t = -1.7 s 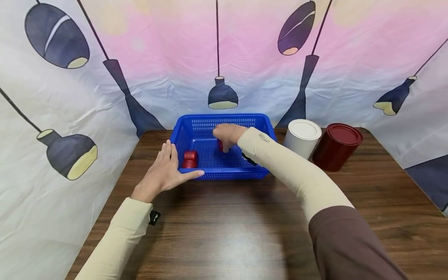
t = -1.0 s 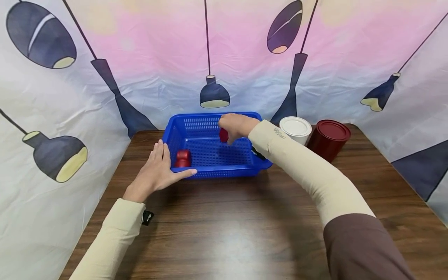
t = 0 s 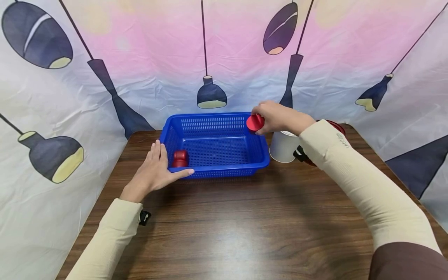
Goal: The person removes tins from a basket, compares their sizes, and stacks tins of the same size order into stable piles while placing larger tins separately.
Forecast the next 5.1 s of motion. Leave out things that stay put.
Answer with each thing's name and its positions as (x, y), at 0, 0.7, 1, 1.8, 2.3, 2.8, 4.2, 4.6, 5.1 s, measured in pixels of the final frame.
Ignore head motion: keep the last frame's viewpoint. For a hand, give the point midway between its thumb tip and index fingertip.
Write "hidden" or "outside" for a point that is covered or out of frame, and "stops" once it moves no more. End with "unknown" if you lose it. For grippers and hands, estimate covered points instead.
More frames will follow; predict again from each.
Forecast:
small red tin: (255, 123) (282, 140) (290, 151) (294, 175) (294, 176) (289, 177) stops
right hand: (249, 125) (277, 140) (285, 153) (291, 176) (291, 178) (289, 172) (198, 144) (182, 144) (175, 147)

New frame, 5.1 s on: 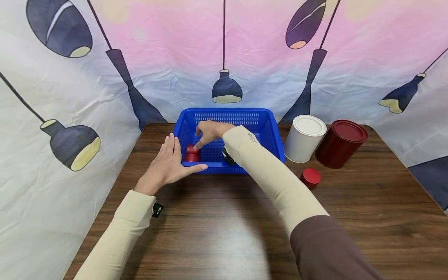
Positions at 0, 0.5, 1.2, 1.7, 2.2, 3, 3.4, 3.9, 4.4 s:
small red tin: (192, 150) (193, 151) (192, 151) (194, 152) (194, 152) (198, 145) (205, 139) (214, 130) (233, 123)
right hand: (189, 141) (185, 145) (186, 149) (188, 150) (190, 152) (191, 146) (199, 140) (207, 133) (225, 124)

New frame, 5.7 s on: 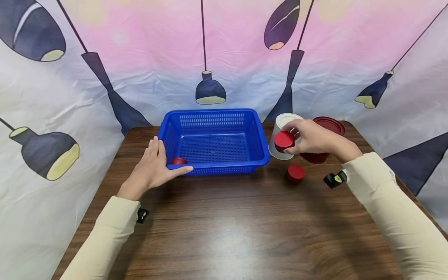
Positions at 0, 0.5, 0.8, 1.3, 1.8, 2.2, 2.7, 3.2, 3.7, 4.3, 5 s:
small red tin: (283, 142) (295, 158) (298, 164) stops
right hand: (278, 143) (290, 159) (293, 164) (293, 168) (288, 161) (257, 148) (211, 145) (189, 149) (177, 153) (170, 158) (172, 157)

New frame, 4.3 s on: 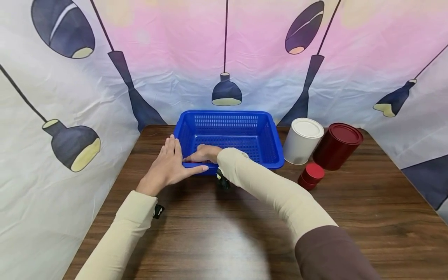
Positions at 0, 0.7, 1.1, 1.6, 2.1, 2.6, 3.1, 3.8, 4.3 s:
small red tin: (190, 161) (194, 161) (199, 155) (205, 146) (215, 138) (230, 131) (253, 126) (292, 140) (312, 157)
right hand: (185, 156) (187, 156) (192, 149) (199, 140) (209, 138) (224, 132) (246, 127) (287, 141) (306, 157)

